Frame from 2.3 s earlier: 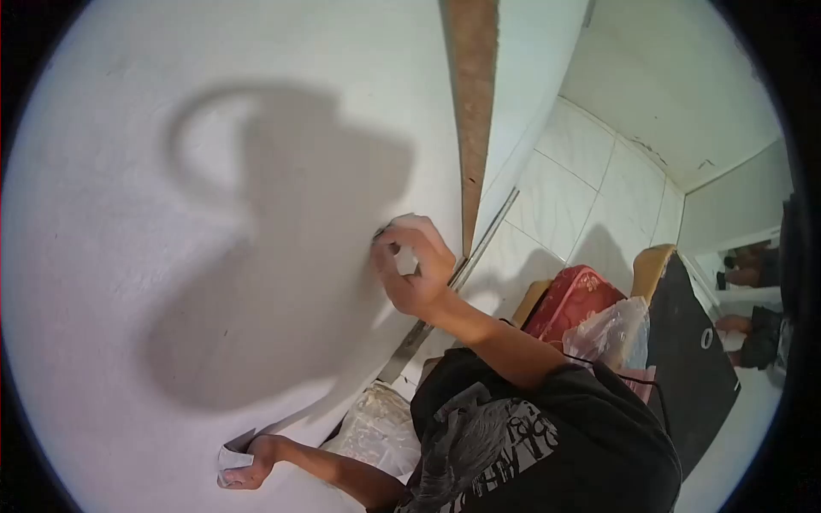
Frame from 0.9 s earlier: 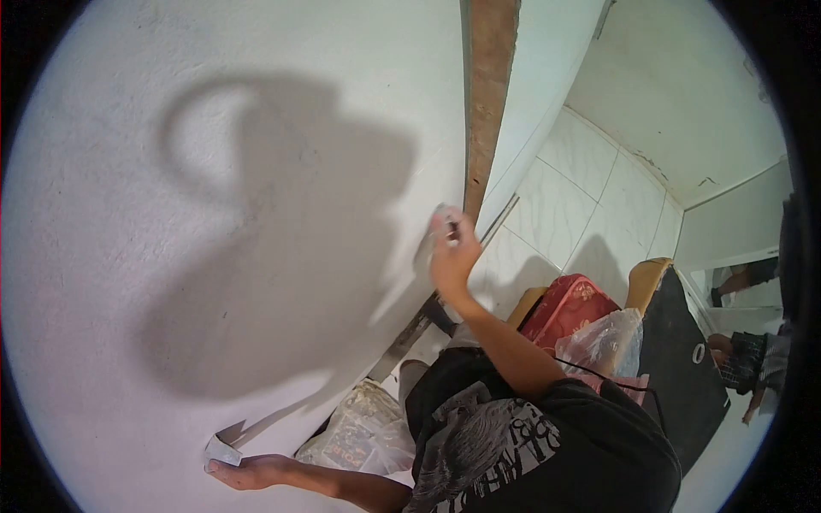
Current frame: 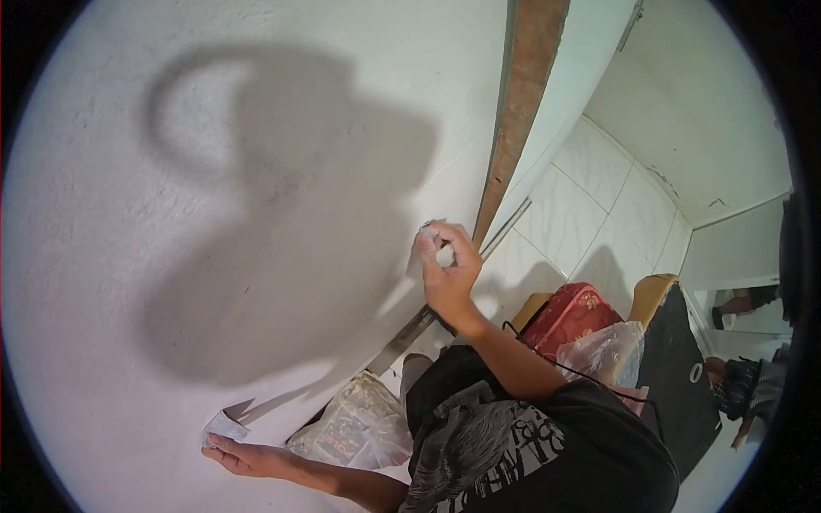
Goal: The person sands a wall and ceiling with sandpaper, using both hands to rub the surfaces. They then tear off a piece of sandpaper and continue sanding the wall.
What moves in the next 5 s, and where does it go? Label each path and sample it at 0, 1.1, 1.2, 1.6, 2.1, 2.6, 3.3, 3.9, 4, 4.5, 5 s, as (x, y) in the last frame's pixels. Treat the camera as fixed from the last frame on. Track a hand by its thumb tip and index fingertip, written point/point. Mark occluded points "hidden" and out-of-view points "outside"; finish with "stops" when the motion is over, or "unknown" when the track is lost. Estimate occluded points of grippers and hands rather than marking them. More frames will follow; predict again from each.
small gray sandpaper scrap: (430, 232) (403, 251) (456, 199) (468, 173) (408, 204) (465, 143) (374, 187) (377, 175) (383, 179) (436, 143) (410, 114)
larger folded sandpaper sheet: (226, 428) (233, 423) (237, 421) (246, 415) (256, 397) (254, 394) (233, 431) (193, 436) (194, 437) (191, 440) (222, 427)
left hand: (212, 444)/(207, 437) (220, 436)/(227, 429) (223, 434)/(226, 429) (231, 430)/(232, 422) (243, 409)/(243, 410) (238, 405)/(239, 403) (212, 442)/(207, 422) (179, 447)/(186, 438) (179, 449)/(185, 439) (181, 456)/(185, 442) (203, 444)/(203, 428)
right hand: (428, 235)/(430, 228) (404, 254)/(407, 245) (432, 216)/(435, 209) (454, 187)/(463, 179) (411, 210)/(419, 201) (453, 150)/(459, 147) (417, 170)/(420, 163) (389, 182)/(387, 177) (395, 182)/(394, 180) (425, 154)/(426, 151) (413, 122)/(422, 115)

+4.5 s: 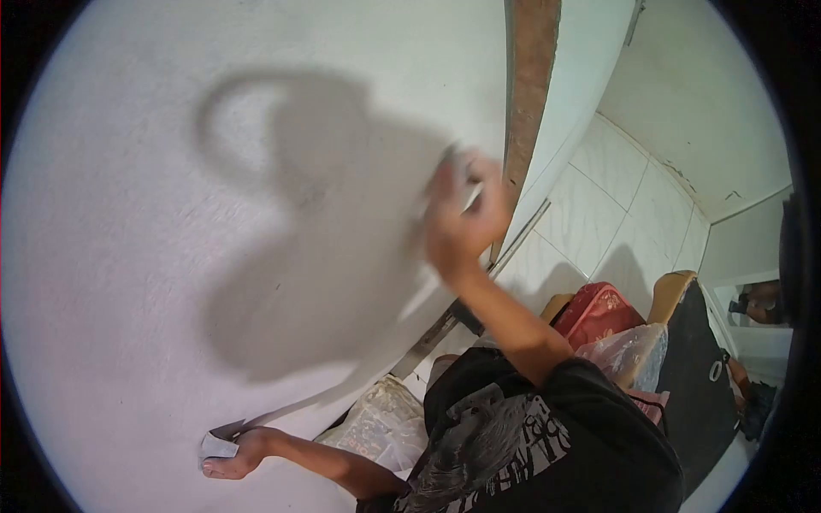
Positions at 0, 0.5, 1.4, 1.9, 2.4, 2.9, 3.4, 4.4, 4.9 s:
small gray sandpaper scrap: (457, 158) (432, 134) (391, 230) (437, 205) (398, 267) (389, 274) (436, 240) (468, 187) (425, 225)
larger folded sandpaper sheet: (217, 448) (249, 435) (264, 420) (271, 411) (237, 440) stops
left hand: (206, 463)/(211, 450) (229, 451)/(229, 436) (244, 439)/(246, 425) (251, 428)/(257, 422) (222, 457)/(234, 446) stops
right hand: (446, 169)/(448, 165) (436, 142)/(444, 135) (388, 241)/(394, 240) (415, 236)/(417, 238) (406, 274)/(407, 270) (404, 269)/(401, 272) (428, 248)/(428, 248) (459, 201)/(459, 190) (426, 229)/(428, 229)

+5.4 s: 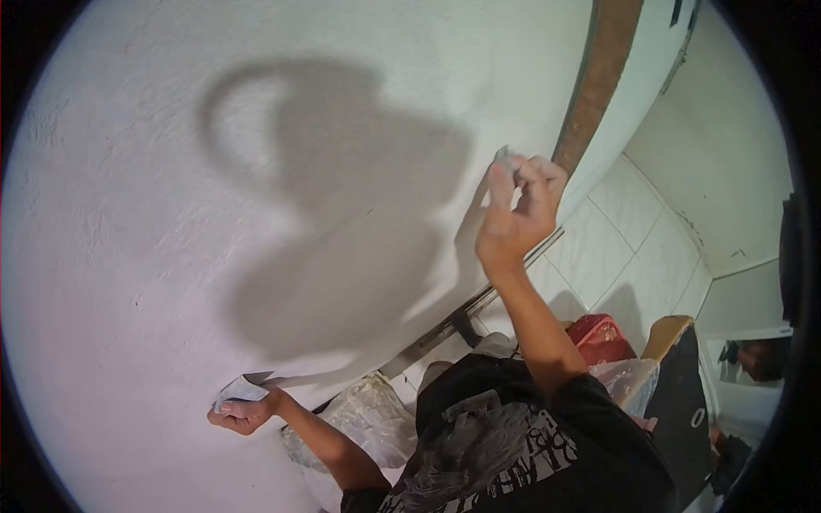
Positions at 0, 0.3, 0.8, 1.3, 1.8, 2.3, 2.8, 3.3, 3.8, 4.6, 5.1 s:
small gray sandpaper scrap: (504, 159) (447, 207) (476, 161) (413, 252) (491, 170) (452, 222) (436, 246) (535, 169) (480, 221) (382, 297) (410, 252)
right hand: (490, 175)/(498, 172) (453, 216)/(453, 220) (463, 185)/(478, 173) (419, 259)/(423, 254) (488, 182)/(484, 188) (458, 229)/(454, 243) (445, 249)/(443, 259) (534, 173)/(521, 184) (481, 223)/(473, 232) (394, 294)/(397, 286) (404, 259)/(405, 255)

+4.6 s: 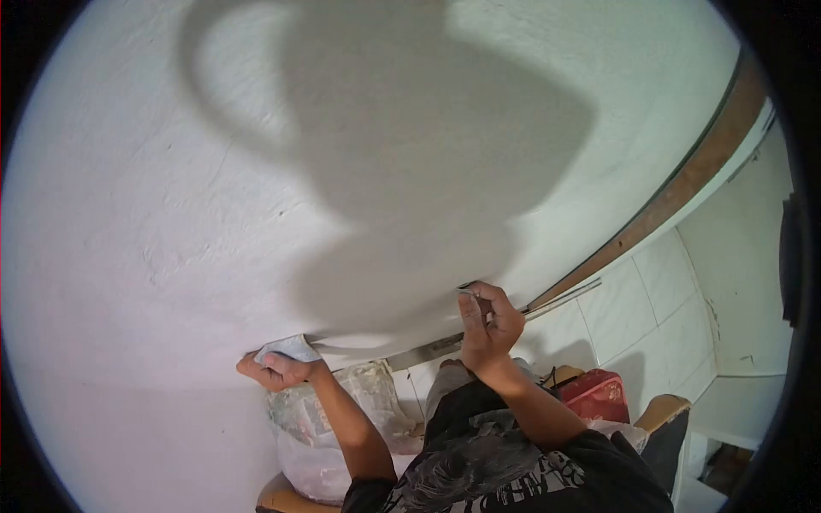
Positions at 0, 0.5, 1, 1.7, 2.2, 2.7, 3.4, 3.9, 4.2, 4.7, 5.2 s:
small gray sandpaper scrap: (468, 291) (523, 258) (412, 299) (456, 273) (566, 221) (593, 211) (620, 193) (655, 176) (656, 172) (630, 184) (614, 205)
larger folded sandpaper sheet: (289, 349) (292, 350) (289, 348) (283, 346) (284, 345) (273, 346) (282, 338) (277, 333) (281, 336) (293, 335) (308, 345)
left hand: (263, 354)/(276, 357) (269, 355)/(280, 355) (264, 356)/(278, 352) (274, 349)/(276, 347) (263, 358)/(264, 344) (251, 357)/(271, 345) (268, 349)/(284, 343) (261, 352)/(272, 336) (263, 349)/(273, 341) (277, 346)/(287, 343) (285, 348)/(295, 355)
right hand: (482, 292)/(485, 285) (516, 263)/(516, 259) (446, 298)/(449, 292) (463, 281)/(465, 272) (570, 229)/(554, 233) (590, 219)/(585, 215) (614, 199)/(615, 193) (648, 182)/(653, 179) (650, 178)/(652, 175) (628, 190)/(630, 183) (612, 207)/(608, 202)

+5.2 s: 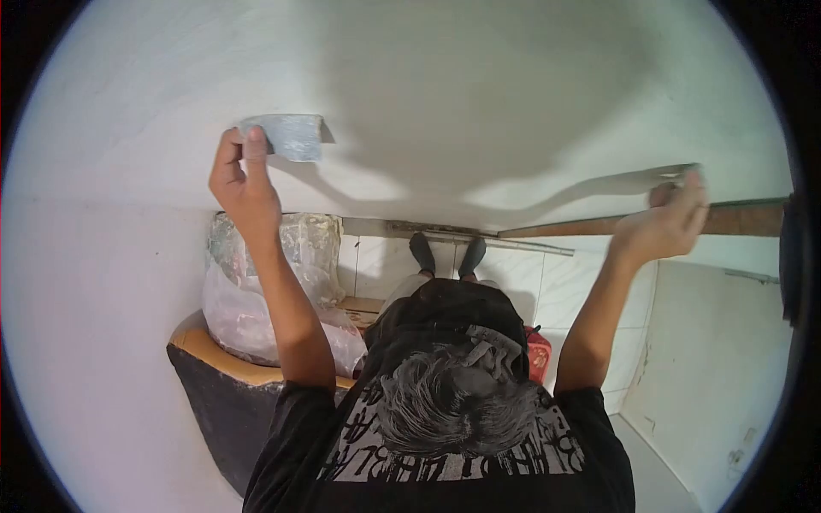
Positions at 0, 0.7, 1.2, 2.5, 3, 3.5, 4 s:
small gray sandpaper scrap: (691, 176) (634, 183) (628, 182) (680, 197) (653, 187) (647, 185) (700, 206)
larger folded sandpaper sheet: (285, 136) (269, 167) (323, 144) stops
left hand: (254, 129)/(262, 145) (249, 174)/(257, 184) (346, 137)/(326, 144) (335, 143)/(329, 146) stops
right hand: (689, 176)/(686, 170) (645, 179)/(637, 176) (631, 188)/(626, 183) (671, 191)/(673, 192) (656, 187)/(654, 183) (645, 186)/(646, 184) (698, 200)/(697, 199)

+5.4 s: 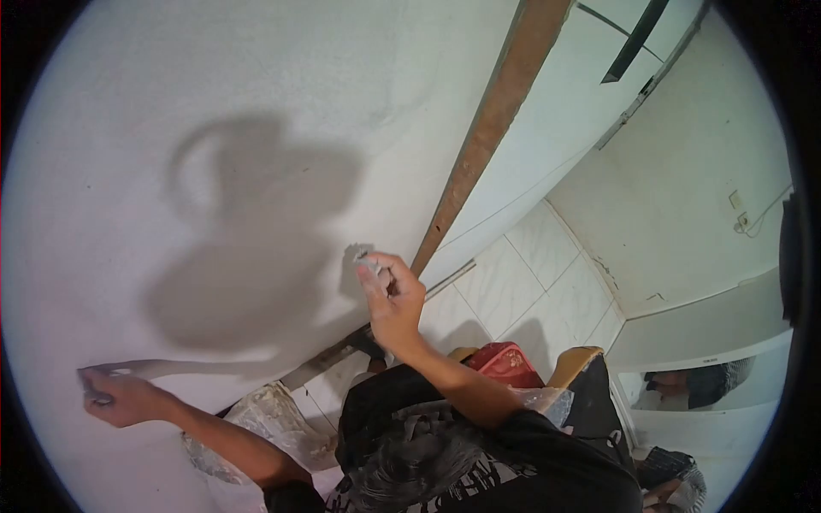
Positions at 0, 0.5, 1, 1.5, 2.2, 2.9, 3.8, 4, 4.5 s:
small gray sandpaper scrap: (368, 263) (356, 283) (387, 253) (420, 221) (377, 256) (371, 244) (405, 204) (402, 221) (400, 271)
larger folded sandpaper sheet: (99, 395) (114, 378) hidden hidden hidden (72, 393) (84, 333) (154, 296) (278, 365)
left hand: (90, 371)/(98, 375) (109, 357)/(111, 362) (124, 325)/(120, 328) (152, 323)/(151, 319) (71, 392)/(55, 385) (70, 382)/(61, 379) (90, 337)/(58, 313) (163, 310)/(136, 278) (277, 369)/(274, 359)
right hand: (364, 268)/(367, 261) (349, 288)/(353, 281) (397, 249)/(392, 251) (434, 216)/(427, 214) (392, 251)/(386, 247) (381, 242)/(376, 240) (408, 216)/(412, 212) (402, 221)/(408, 224) (415, 254)/(414, 263)

